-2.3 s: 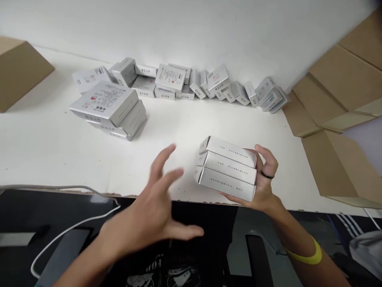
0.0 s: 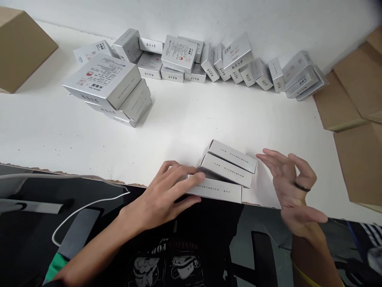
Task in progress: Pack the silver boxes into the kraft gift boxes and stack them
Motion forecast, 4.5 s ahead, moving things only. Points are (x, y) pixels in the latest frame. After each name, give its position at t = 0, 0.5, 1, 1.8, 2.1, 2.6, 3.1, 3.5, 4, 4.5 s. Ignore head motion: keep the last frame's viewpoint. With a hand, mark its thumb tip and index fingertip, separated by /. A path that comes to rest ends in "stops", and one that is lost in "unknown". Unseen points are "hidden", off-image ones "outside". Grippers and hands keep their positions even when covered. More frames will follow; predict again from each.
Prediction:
silver box: (214, 191) (189, 201) (203, 194) (196, 188) (198, 186) (212, 193) (212, 215) (221, 229) (209, 180) (218, 191)
silver box: (226, 170) (226, 170) (226, 170) (224, 166) (239, 167) (234, 168) (256, 189) (235, 190) (212, 164) (219, 173)
left hand: (196, 194)/(203, 179) (175, 203)/(184, 192) (190, 201)/(203, 184) (178, 191)/(184, 169) (175, 189)/(180, 164) (185, 196)/(194, 181) (186, 201)/(198, 206) (190, 200)/(204, 205) (195, 192)/(195, 156) (210, 198)/(206, 167)
right hand: (319, 221)/(292, 158) (305, 202)/(310, 164) unknown

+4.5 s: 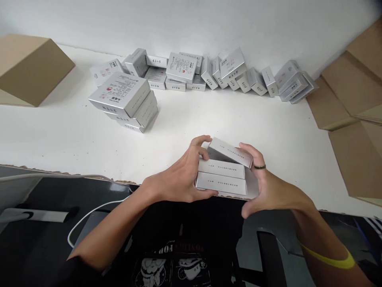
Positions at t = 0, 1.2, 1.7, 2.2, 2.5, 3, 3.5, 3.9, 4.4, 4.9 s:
silver box: (221, 185) (208, 184) (210, 185) (209, 194) (206, 193) (208, 191) (216, 192) (219, 190) stops
silver box: (221, 168) (205, 167) (207, 168) (207, 175) (203, 173) (204, 172) (215, 173) (220, 171) stops
silver box: (230, 152) (201, 151) (203, 151) (206, 160) (200, 158) (200, 155) (214, 157) (220, 156) (223, 159) (222, 159)
silver box: (232, 64) (230, 69) (251, 124) (221, 135) (208, 144) (203, 141) (216, 144) (217, 145) stops
left hand: (214, 192)/(210, 163) (200, 196)/(195, 149) (196, 191)/(196, 148) (193, 192)/(198, 153) (195, 192)/(192, 154) (197, 192)/(194, 147) (200, 205)/(206, 144) (201, 205)/(209, 147) (213, 211)/(215, 144) (210, 203)/(206, 133)
right hand: (243, 206)/(239, 143) (224, 69)/(229, 67) (238, 102)/(238, 109) (193, 131)/(202, 137) (185, 134)/(195, 143) (242, 168)/(217, 125) (260, 186)/(240, 130) (225, 213)/(246, 141) (222, 210)/(233, 147) (217, 205)/(230, 147)

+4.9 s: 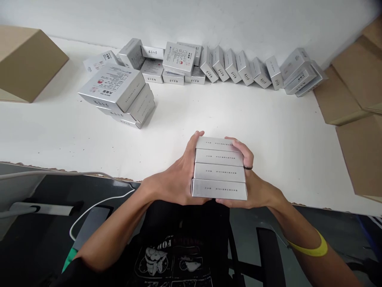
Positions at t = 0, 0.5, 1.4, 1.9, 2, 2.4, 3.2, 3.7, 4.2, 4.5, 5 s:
silver box: (220, 190) (219, 194) (218, 225) (218, 191) (218, 189) (220, 208) (217, 185) (216, 184) (217, 180) (219, 184) (220, 196)
silver box: (220, 173) (219, 177) (225, 218) (220, 174) (220, 173) (220, 189) (217, 168) (218, 168) (219, 164) (221, 167) (220, 178)
silver box: (219, 158) (219, 161) (229, 209) (221, 158) (220, 157) (222, 166) (216, 153) (219, 152) (223, 151) (227, 154) (220, 162)
silver box: (218, 144) (218, 147) (231, 182) (220, 143) (220, 142) (222, 138) (228, 131) (222, 138) (243, 145) (234, 143) (220, 148)
left hand: (209, 202)/(203, 130) (204, 206)/(197, 136) (203, 203)/(222, 186) (195, 183)/(216, 154) (202, 198)/(215, 151) (196, 202)/(216, 167) (197, 185)/(214, 166) (208, 189)/(214, 159) (208, 190)/(213, 137) (215, 196)/(218, 140) (207, 209)/(211, 150)
right hand: (216, 204)/(228, 145) (219, 204)/(237, 147) (248, 204)/(249, 170) (222, 186)/(230, 148) (220, 203)/(228, 143) (249, 189)/(234, 138) (234, 119)/(235, 128) (228, 138)/(230, 145) (250, 230)/(270, 138) (220, 207)/(253, 143) (219, 205)/(236, 145)

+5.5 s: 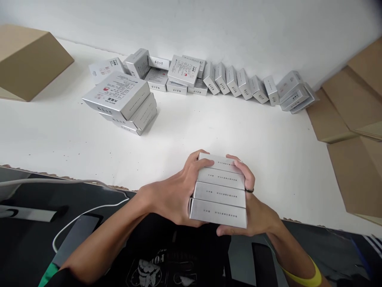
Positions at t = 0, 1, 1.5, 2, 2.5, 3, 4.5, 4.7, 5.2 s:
silver box: (218, 213) (222, 216) (221, 217) (220, 217) (220, 217) (223, 203) (188, 135) (201, 125) (188, 112)
silver box: (220, 194) (221, 196) (221, 197) (220, 197) (219, 197) (224, 185) (168, 135) (180, 130) (179, 103)
silver box: (221, 178) (219, 179) (219, 180) (218, 179) (216, 178) (227, 170) (160, 138) (177, 133) (171, 93)
silver box: (220, 163) (215, 164) (215, 165) (213, 165) (210, 164) (222, 153) (148, 143) (173, 136) (180, 73)
left hand: (202, 227)/(218, 164) (192, 269)/(194, 150) (189, 237)/(180, 141) (216, 281)/(207, 166) (198, 228)/(201, 158) (227, 218)/(236, 173) (170, 150)/(153, 136) (167, 156)/(142, 138) (163, 211)/(136, 211)
right hand: (214, 237)/(237, 161) (218, 226)/(238, 162) (218, 223)/(237, 167) unknown

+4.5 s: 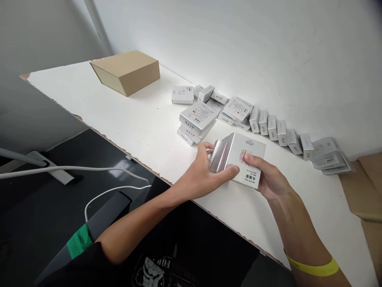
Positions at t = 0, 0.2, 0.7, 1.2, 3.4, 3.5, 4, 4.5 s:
silver box: (245, 160) (254, 155) (231, 138) (219, 136) (223, 137) stops
silver box: (226, 154) (232, 153) (226, 129) (217, 129) (225, 131) stops
silver box: (220, 154) (229, 153) (223, 120) (218, 120) (228, 124) stops
silver box: (214, 155) (227, 156) (238, 110) (237, 114) stops
kraft gift box: (374, 251) (374, 251) hidden hidden hidden (301, 218) (289, 210) (289, 194)
left hand: (239, 168)/(216, 150) (232, 170)/(214, 151) (211, 213)/(208, 202) (205, 217)/(205, 206) (246, 219)/(244, 189) (249, 222)/(249, 203) (244, 208)/(247, 209) (268, 208)/(261, 178)
right hand: (241, 155)/(232, 149) (250, 152)/(247, 142) (216, 122)/(238, 109) (214, 134)/(222, 113) unknown

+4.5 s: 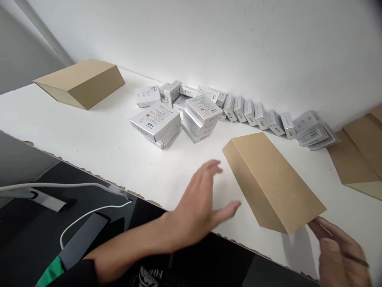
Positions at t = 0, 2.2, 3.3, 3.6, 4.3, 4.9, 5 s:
silver box: (155, 120) (232, 157) (246, 195) (246, 195) hidden hidden hidden
silver box: (162, 135) (162, 135) (163, 127) (229, 143) (263, 205) (251, 193) (251, 193)
silver box: (163, 140) (163, 140) (163, 140) (163, 140) (163, 140) (165, 128) (165, 128)
kraft gift box: (275, 182) (276, 192) (276, 194) (276, 194) (277, 188) (276, 194) (277, 194)
left hand: (238, 209)/(227, 176) (242, 175)/(246, 148) (171, 142)/(145, 119) (239, 158)/(228, 120) (262, 228)/(274, 197) (175, 144)/(148, 122) (176, 145)/(150, 122)
right hand: (316, 236)/(316, 222) (268, 224)/(295, 216) unknown

